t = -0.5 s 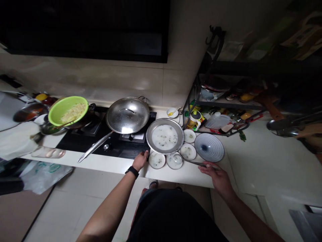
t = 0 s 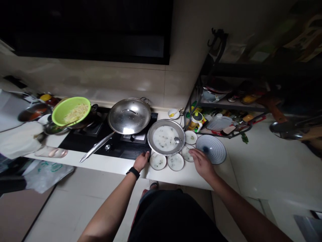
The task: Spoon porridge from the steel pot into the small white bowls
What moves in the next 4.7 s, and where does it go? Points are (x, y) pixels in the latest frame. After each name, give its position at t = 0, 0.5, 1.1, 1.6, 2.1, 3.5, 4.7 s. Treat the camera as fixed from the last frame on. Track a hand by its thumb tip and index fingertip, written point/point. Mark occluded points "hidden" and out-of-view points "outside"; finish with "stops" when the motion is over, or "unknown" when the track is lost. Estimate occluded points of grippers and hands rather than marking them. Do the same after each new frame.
long-handled steel spoon: (185, 147) (180, 145) (186, 144) (199, 159) (189, 165) (190, 145) hidden
right hand: (190, 155)/(189, 152) (187, 141)/(186, 143) (201, 144)/(200, 146) (217, 160)/(214, 161) (199, 178)/(192, 173) (205, 146)/(204, 148) unknown

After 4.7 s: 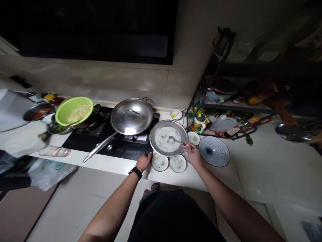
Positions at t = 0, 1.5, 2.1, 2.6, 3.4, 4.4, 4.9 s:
long-handled steel spoon: hidden (200, 160) (184, 148) (190, 150) (199, 158) (183, 145) (207, 158)

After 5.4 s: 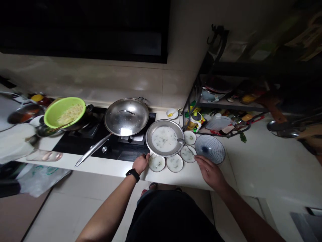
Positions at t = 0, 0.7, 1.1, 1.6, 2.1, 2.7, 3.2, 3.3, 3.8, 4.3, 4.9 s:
long-handled steel spoon: (189, 149) (173, 145) (182, 143) (186, 145) (192, 145) (204, 158) (180, 145) (174, 142) (170, 145) (186, 146) (203, 158)
right hand: (199, 163)/(192, 159) (182, 141)/(182, 143) (194, 141)/(193, 143) (199, 143)/(198, 145) (207, 145)/(206, 147) (217, 163)/(216, 162) (190, 153)/(186, 151) (182, 147)/(179, 145) (178, 141)/(178, 143) (202, 146)/(201, 148) (216, 165)/(212, 164)

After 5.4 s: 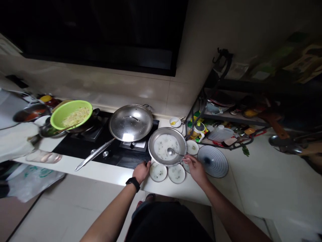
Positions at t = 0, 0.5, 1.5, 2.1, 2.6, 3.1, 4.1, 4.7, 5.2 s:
long-handled steel spoon: (179, 155) (179, 156) (221, 167) (181, 156) (193, 158) (226, 169) (183, 155) (217, 161) (213, 160)
right hand: (188, 158)/(185, 157) (191, 156)/(190, 157) (230, 178)/(227, 174) (189, 154)/(188, 155) (209, 160)/(209, 162) (243, 175)/(241, 175) (193, 153)/(193, 155) (235, 166)/(234, 168) (220, 175)/(214, 170)

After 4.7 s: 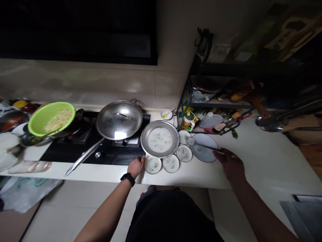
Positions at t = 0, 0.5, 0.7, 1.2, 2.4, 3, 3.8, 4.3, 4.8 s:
long-handled steel spoon: (206, 147) (203, 146) (180, 142) (170, 149) (192, 145) (174, 146) (216, 150) (186, 143) (171, 147)
right hand: (223, 150)/(222, 151) (209, 159)/(204, 156) (190, 150)/(185, 148) (180, 145)/(180, 147) (200, 158)/(194, 154) (184, 142)/(184, 144) (231, 152)/(230, 153) (196, 153)/(191, 150) (180, 143)/(180, 145)

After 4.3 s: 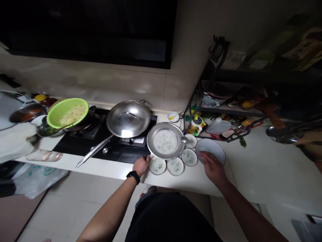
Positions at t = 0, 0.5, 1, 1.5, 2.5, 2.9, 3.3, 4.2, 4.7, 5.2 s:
long-handled steel spoon: (193, 147) (176, 150) (202, 149) (225, 159) (178, 149) (209, 152) (222, 157) (178, 148) (196, 150) (223, 159)
right hand: (203, 158)/(197, 155) (186, 146)/(186, 149) (220, 151)/(219, 153) (235, 166)/(233, 164) (189, 148)/(189, 149) (228, 156)/(227, 158) (234, 165)/(232, 163) (187, 145)/(186, 147) (211, 150)/(209, 152) (233, 168)/(229, 165)

